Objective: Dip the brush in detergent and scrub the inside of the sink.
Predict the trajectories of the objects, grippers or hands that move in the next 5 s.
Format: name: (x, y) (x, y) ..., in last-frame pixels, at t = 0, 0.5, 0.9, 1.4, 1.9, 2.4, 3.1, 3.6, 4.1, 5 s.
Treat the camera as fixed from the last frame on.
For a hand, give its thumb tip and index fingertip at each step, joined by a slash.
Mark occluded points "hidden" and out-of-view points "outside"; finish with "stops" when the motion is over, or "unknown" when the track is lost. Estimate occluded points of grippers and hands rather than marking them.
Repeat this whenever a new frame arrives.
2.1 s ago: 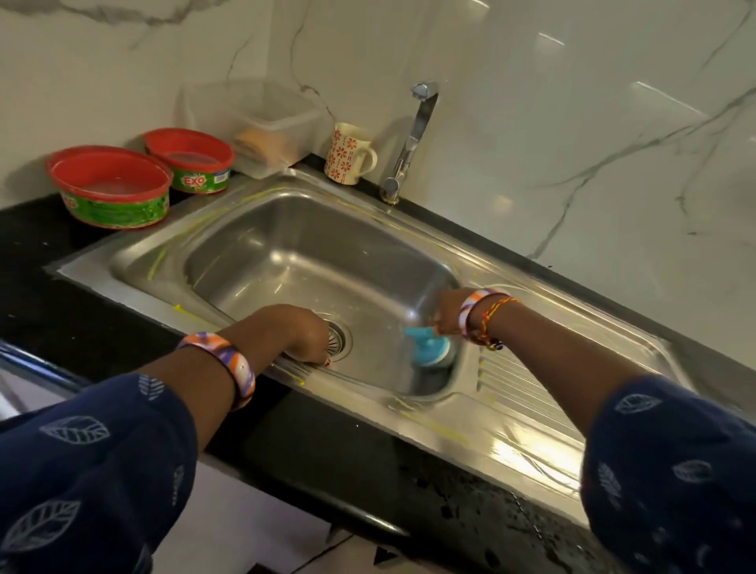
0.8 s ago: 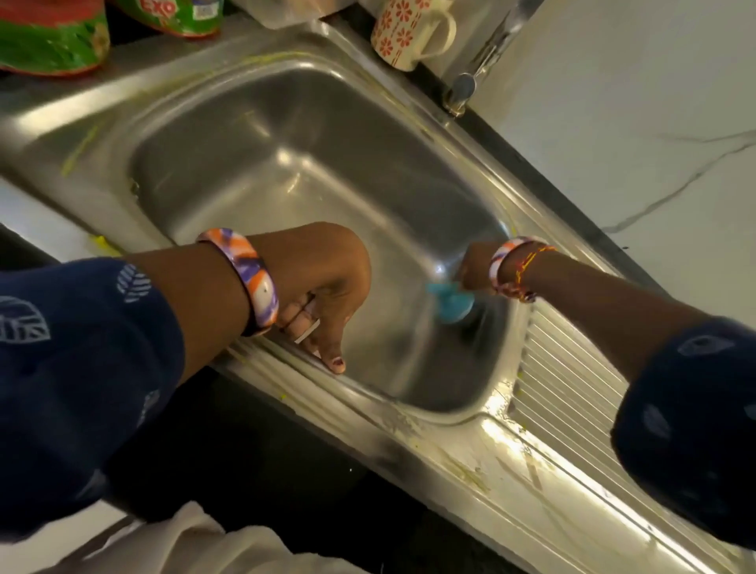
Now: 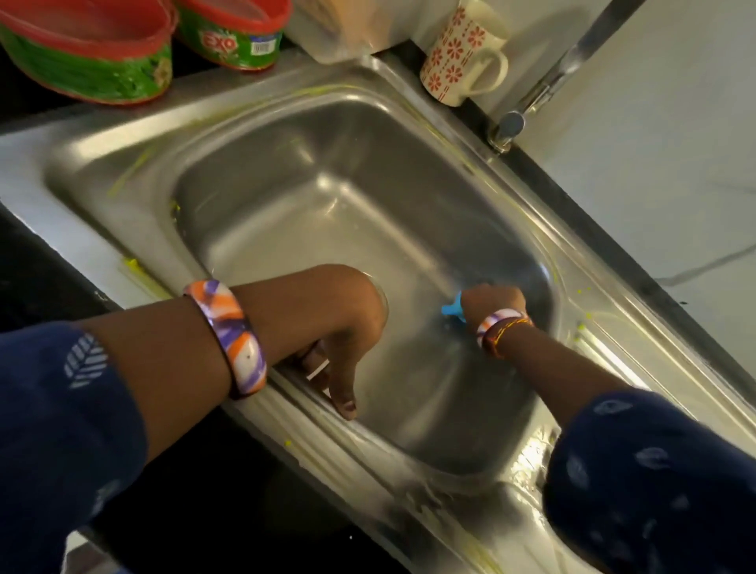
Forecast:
blue scrub brush: hidden (456, 340) (471, 314) (471, 308) (482, 278) (456, 314) (491, 307) (393, 408) (444, 339) (464, 300)

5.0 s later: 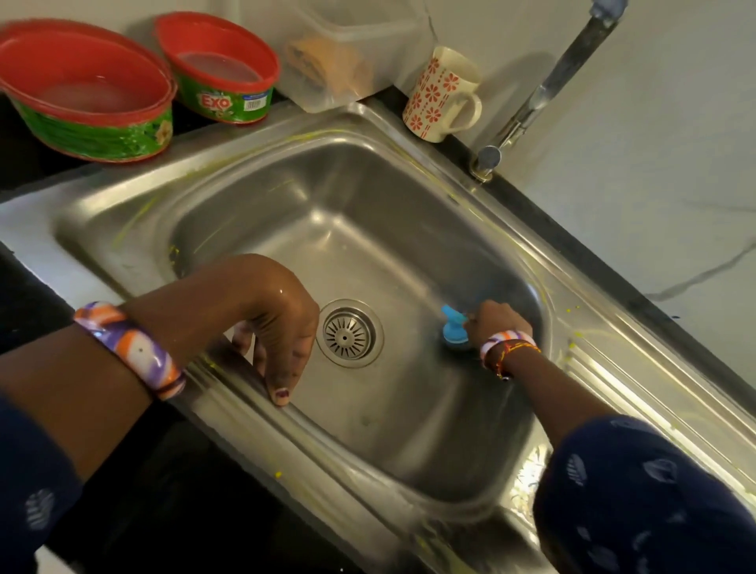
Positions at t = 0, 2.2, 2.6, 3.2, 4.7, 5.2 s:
blue scrub brush: (458, 324) (425, 416) (441, 378) (462, 329) (321, 387) (251, 115)
right hand: (471, 319)/(478, 319) (440, 401)/(434, 398) unknown

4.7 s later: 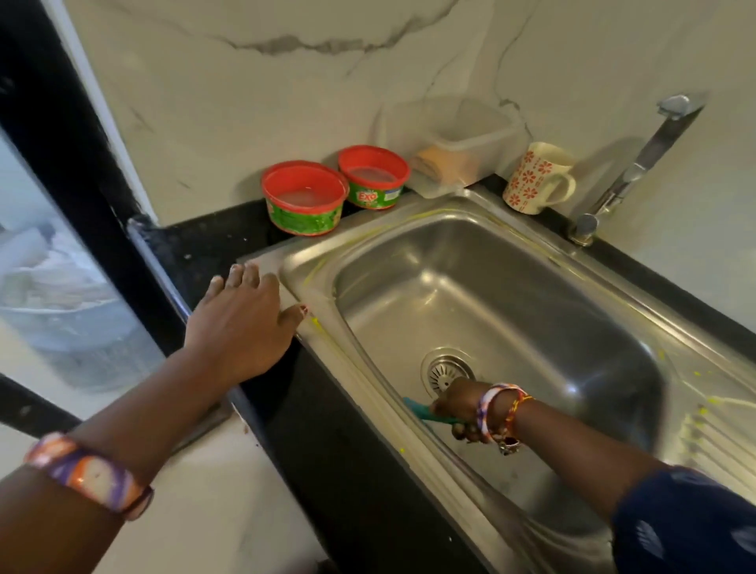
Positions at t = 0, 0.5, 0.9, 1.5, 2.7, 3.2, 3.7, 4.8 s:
blue scrub brush: (425, 413) (399, 201) (369, 151) (378, 155) hidden hidden (373, 305) (380, 293)
left hand: (302, 299)/(273, 279) (340, 199)/(341, 183) (370, 188)/(364, 174) (366, 191)/(352, 184) (271, 259)/(261, 259) (294, 248)/(283, 253) (296, 247)/(277, 245) (294, 246)/(279, 247)
right hand: (417, 403)/(435, 414) (418, 222)/(405, 175) (376, 153)/(372, 150) (387, 153)/(389, 151) unknown

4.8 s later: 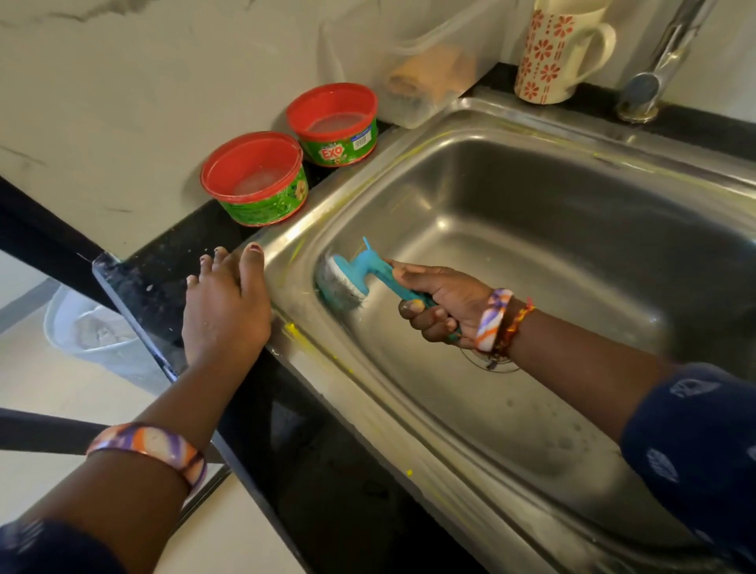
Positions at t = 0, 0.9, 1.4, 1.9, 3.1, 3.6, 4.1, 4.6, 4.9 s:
blue scrub brush: (373, 269) (400, 253) (395, 248) (404, 244) (378, 261) (417, 223) (462, 179) (474, 160) (376, 291)
right hand: (390, 274)/(371, 263) (409, 262)/(408, 274) (404, 254)/(395, 259) (412, 249)/(409, 265) (395, 259)/(384, 261) (423, 240)/(416, 250) (469, 181)/(461, 187) (468, 178)/(459, 185) (390, 292)/(375, 300)

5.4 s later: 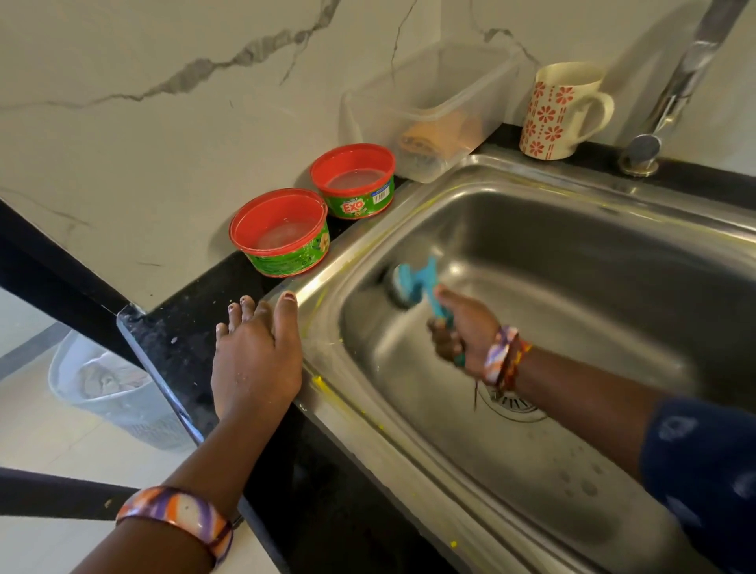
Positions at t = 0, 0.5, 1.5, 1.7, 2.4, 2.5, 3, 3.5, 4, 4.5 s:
blue scrub brush: (424, 282) (392, 304) (390, 367) (511, 452) (598, 500) (617, 510) (406, 359) (404, 354) (379, 189) (336, 159)
left hand: (281, 299)/(264, 293) (283, 296)/(261, 292) (280, 292)/(266, 296) (281, 288)/(254, 297) (275, 288)/(251, 303) (275, 291)/(253, 305) (276, 294)/(259, 297) (280, 297)/(262, 291) (336, 222)/(322, 185) (339, 184)/(334, 185)
right hand: (434, 291)/(421, 300) (408, 306)/(391, 301) (397, 362)/(402, 380) (504, 437)/(529, 445) unknown

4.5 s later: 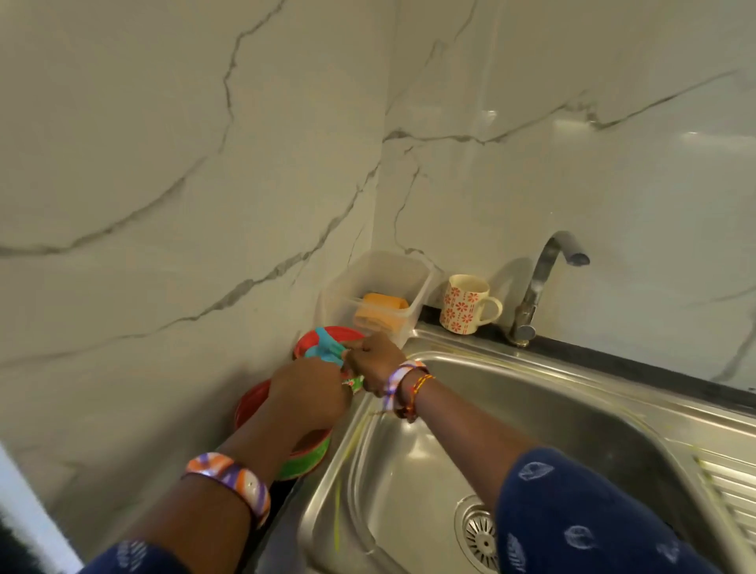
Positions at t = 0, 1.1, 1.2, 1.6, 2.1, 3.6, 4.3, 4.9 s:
blue scrub brush: (330, 347) (441, 356) (480, 379) (462, 465) (416, 498) (419, 482) (501, 522) (418, 456)
left hand: (348, 374)/(331, 370) (367, 396)/(350, 378) (380, 402)/(371, 396) (337, 522)/(305, 480) (313, 549)/(275, 527) (302, 542)/(278, 537) (308, 542)/(269, 528) (308, 544)/(266, 528)
right hand: (353, 355)/(344, 360) (470, 368)/(454, 350) (502, 387)/(484, 372) (470, 467)/(473, 482) (429, 513)/(445, 527) (434, 482)/(421, 476) (509, 526)/(496, 516) (440, 456)/(430, 445)

